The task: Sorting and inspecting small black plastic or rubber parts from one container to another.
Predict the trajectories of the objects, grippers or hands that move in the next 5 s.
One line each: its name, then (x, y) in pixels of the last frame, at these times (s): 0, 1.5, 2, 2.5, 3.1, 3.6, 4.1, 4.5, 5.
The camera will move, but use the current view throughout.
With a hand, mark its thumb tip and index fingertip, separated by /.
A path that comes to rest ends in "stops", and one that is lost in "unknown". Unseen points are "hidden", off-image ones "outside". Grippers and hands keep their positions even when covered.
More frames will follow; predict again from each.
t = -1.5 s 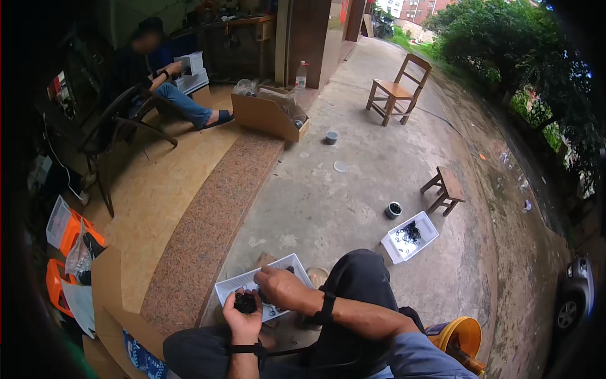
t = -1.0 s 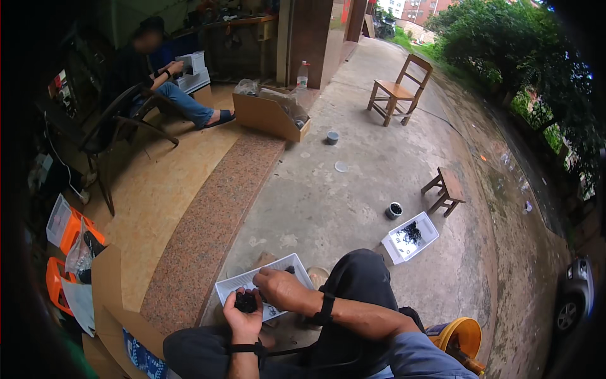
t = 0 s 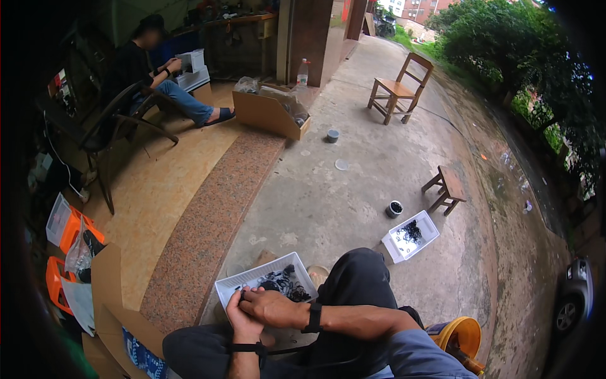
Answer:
handful of small black parts: (243, 302) (251, 302) (254, 300) stops
right hand: (255, 311)/(245, 302) (259, 301)/(247, 296) (260, 296)/(254, 293) (267, 279)/(261, 277) (256, 308)/(247, 294) (254, 301)/(252, 298) (262, 288)/(257, 280) (266, 281)/(258, 278) (267, 281)/(264, 277)

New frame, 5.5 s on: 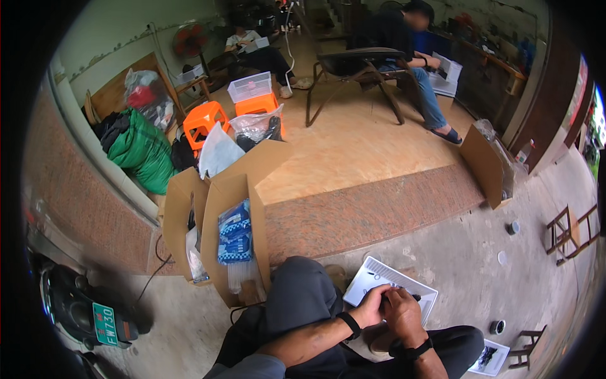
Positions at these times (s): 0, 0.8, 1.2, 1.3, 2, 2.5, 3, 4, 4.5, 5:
handful of small black parts: (385, 302) (389, 294) (391, 289) (390, 288) (389, 297) stops
left hand: (390, 286)/(396, 288) (390, 279)/(397, 285) (395, 272)/(403, 280) (394, 271)/(401, 278) (391, 283)/(400, 289) stops
right hand: (389, 301)/(389, 296) (416, 291)/(418, 290) (415, 292)/(418, 288) (413, 293)/(417, 288) (392, 306)/(395, 295) (397, 302)/(398, 299) (413, 295)/(414, 291) (396, 300)/(396, 297) (410, 296)/(411, 292) (412, 295)/(415, 289)

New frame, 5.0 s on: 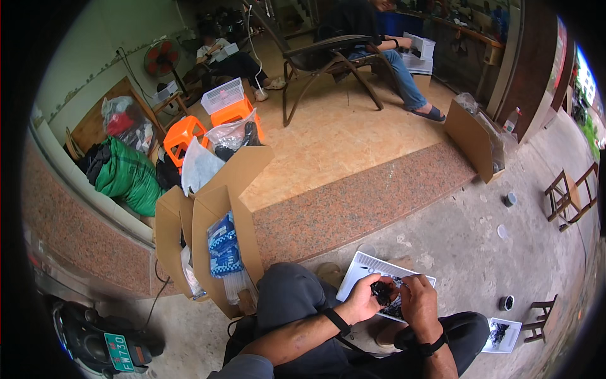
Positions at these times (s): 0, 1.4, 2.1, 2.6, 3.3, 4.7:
right hand: (405, 288)/(406, 281) (390, 293)/(388, 288) (405, 288)/(407, 280) (380, 303)/(385, 291) (388, 293)/(389, 289) (397, 296)/(401, 288)

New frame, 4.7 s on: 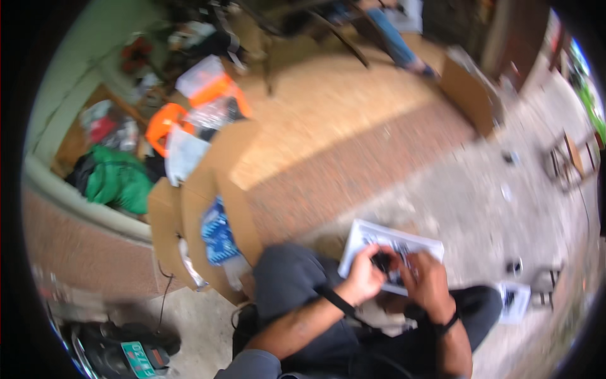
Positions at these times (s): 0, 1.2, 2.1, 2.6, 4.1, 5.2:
left hand: (374, 243)/(386, 247) (386, 244)/(395, 247) (390, 248)/(396, 251) (385, 249)/(394, 254) (381, 240)/(390, 244) (385, 249)/(392, 250)
right hand: (403, 267)/(408, 257) (413, 258)/(417, 251) (391, 266)/(390, 261) (401, 268)/(404, 264) (397, 265)/(399, 260) (384, 274)/(390, 258)

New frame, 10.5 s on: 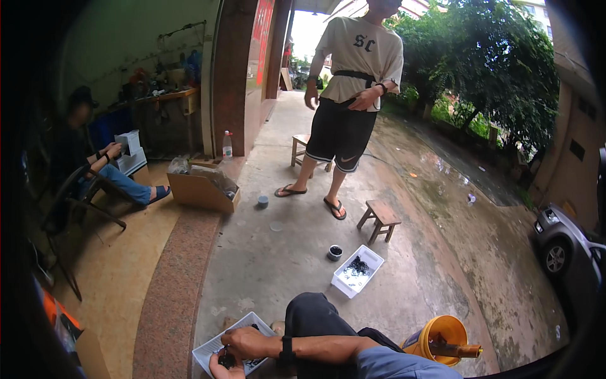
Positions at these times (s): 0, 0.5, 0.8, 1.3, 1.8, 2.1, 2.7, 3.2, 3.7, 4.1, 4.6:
right hand: (230, 350)/(230, 345) (232, 357)/(229, 352) (230, 352)/(230, 347) (233, 352)/(230, 346) (231, 363)/(228, 358) stops

